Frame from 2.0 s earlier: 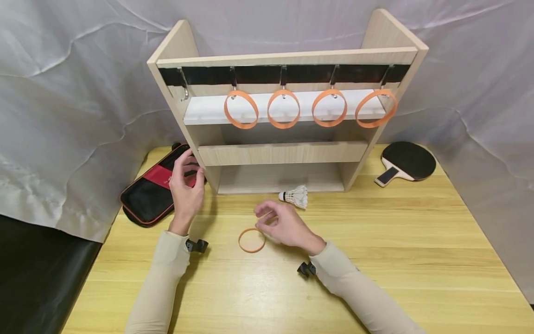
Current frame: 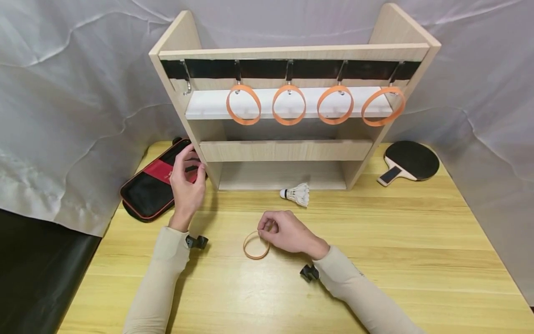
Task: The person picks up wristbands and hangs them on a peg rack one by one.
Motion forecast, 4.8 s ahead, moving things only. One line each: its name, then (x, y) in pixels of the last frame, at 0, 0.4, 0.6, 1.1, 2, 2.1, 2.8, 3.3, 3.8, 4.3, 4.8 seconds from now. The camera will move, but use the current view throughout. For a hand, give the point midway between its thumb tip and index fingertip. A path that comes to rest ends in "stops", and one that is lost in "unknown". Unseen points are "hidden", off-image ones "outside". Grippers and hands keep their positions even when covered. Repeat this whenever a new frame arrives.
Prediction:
orange wristband: (256, 245) (252, 239) (248, 232) (243, 210) (229, 175) (226, 168) (199, 123) (195, 101) (191, 102) (197, 110) (198, 114)
right hand: (260, 234) (260, 230) (260, 227) (257, 211) (245, 180) (243, 174) (221, 137) (214, 119) (209, 117) (214, 125) (212, 133)

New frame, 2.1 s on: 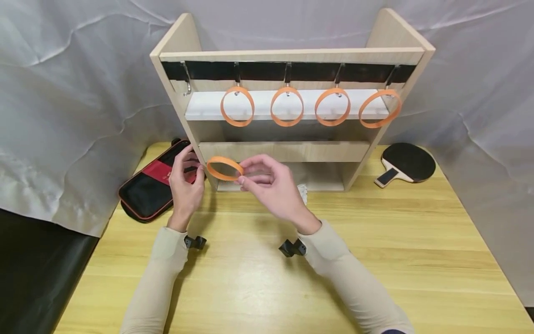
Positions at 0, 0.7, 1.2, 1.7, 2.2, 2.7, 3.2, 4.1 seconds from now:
orange wristband: (225, 169) (198, 124) (194, 102) (190, 103) (196, 111) (197, 115) (193, 108) (193, 108)
right hand: (241, 174) (220, 137) (213, 120) (209, 118) (213, 126) (211, 134) (217, 143) (255, 156)

